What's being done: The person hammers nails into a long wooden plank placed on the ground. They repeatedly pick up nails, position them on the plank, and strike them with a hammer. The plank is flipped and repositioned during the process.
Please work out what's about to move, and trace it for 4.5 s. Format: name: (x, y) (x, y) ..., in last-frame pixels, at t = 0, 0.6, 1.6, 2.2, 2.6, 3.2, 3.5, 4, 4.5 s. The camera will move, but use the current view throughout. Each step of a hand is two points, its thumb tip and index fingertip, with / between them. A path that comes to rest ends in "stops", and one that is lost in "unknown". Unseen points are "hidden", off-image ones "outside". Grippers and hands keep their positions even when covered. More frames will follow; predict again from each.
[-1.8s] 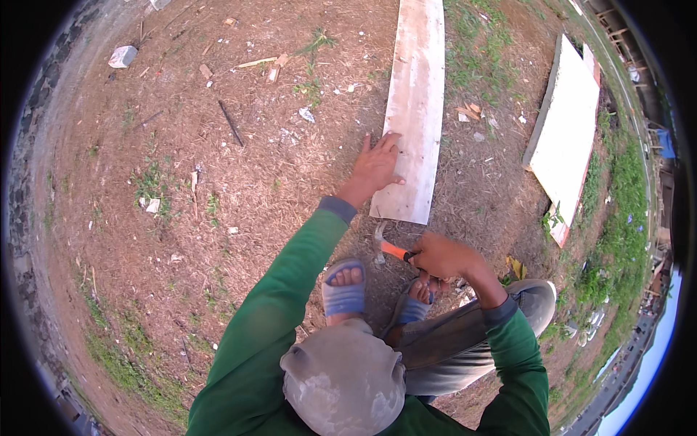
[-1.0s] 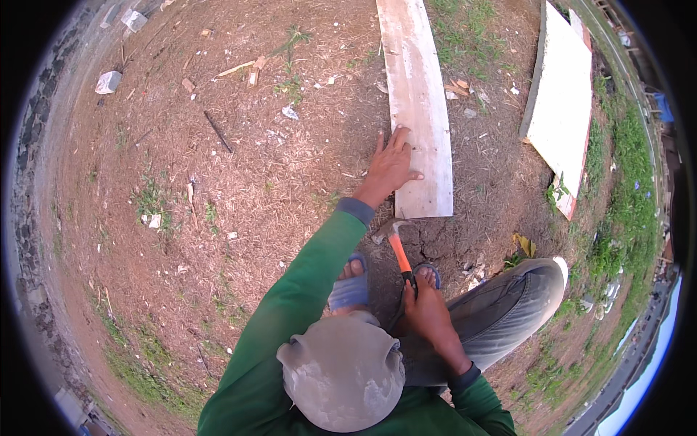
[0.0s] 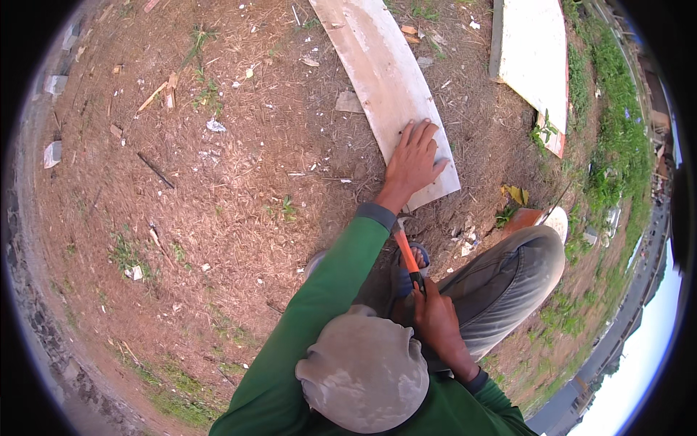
long wooden plank: (372, 54) (354, 52) (357, 60) (361, 65) (363, 65) (356, 46) (354, 48) (342, 20) (342, 14)
claw hammer with orange and black handle: (412, 265) (408, 233) (421, 222) (439, 212) (439, 205) (440, 199) (426, 206) (438, 202) (439, 186)
left hand: (446, 162)/(429, 143) (414, 166)/(403, 152) (416, 166)/(408, 153) (417, 164)/(409, 150) (415, 159)/(409, 146) (417, 159)/(413, 145) (416, 160)/(411, 147) (402, 147)/(405, 137) (377, 193)/(372, 186)
right hand: (416, 290)/(422, 283) (425, 261)/(430, 254) (443, 261)/(440, 248) (459, 239)/(462, 231) (466, 230)/(468, 228) (450, 220)/(453, 223) (452, 210)/(451, 206) (439, 179)/(455, 164) (459, 133)/(462, 136)

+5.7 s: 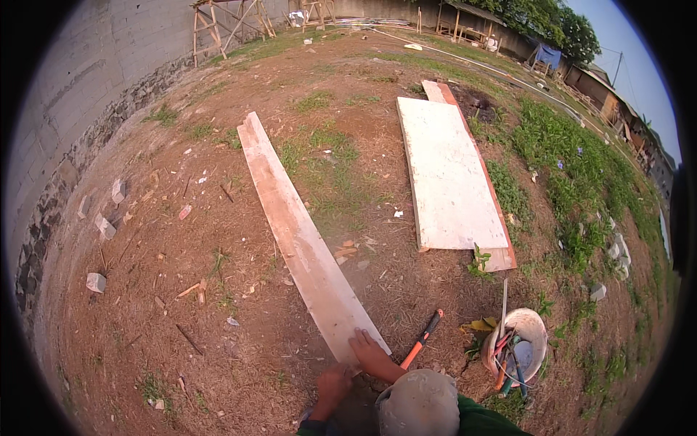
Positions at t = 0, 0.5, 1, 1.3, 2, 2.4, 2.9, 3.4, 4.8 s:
long wooden plank: (296, 242) (295, 238) (295, 235) (295, 234) (298, 241) (305, 250) (311, 259) (309, 256) (278, 275)
left hand: (350, 370)/(347, 369) (341, 361)/(331, 341) (341, 359)/(329, 329) (340, 354)/(332, 329) (345, 353)/(336, 330) (348, 352)/(344, 342) (367, 369)/(362, 358) (337, 368)/(332, 362) (300, 383)/(309, 383)
right hand: (357, 362)/(352, 339) (358, 362)/(350, 342) (348, 370)/(349, 367) (359, 377)/(353, 368) (358, 348)/(367, 349) (366, 355)/(360, 358) (412, 363)/(408, 364) (471, 349)/(478, 338) (324, 380)/(324, 369)

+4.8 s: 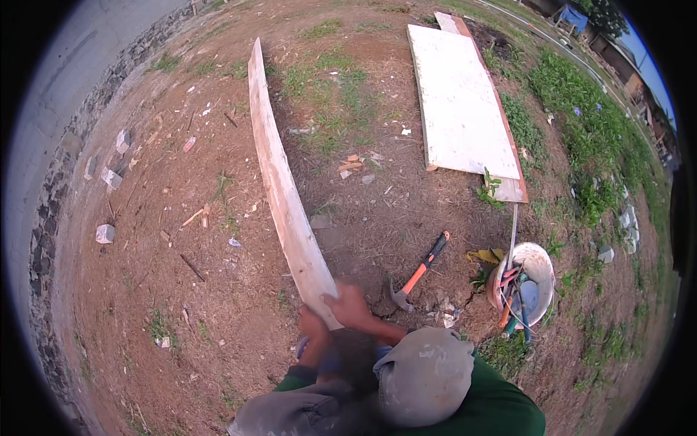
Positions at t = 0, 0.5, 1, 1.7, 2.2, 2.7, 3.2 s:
long wooden plank: (280, 187) (354, 135) (422, 104) stops
claw hammer with orange and black handle: (420, 270) (420, 270) (420, 270) (420, 270) (423, 260) (432, 283) (428, 287)
left hand: (301, 303)/(311, 305) (333, 236)/(345, 235) (264, 279)/(274, 273) (246, 359)/(245, 331) (250, 336)/(252, 316) (247, 328)/(254, 312) (245, 275)/(257, 273)
right hand: (323, 297)/(325, 286) (374, 226)/(376, 216) (411, 285)/(411, 275) (440, 323)/(442, 317) (399, 293)/(399, 276) (396, 276)/(395, 270) (504, 299)/(515, 290)

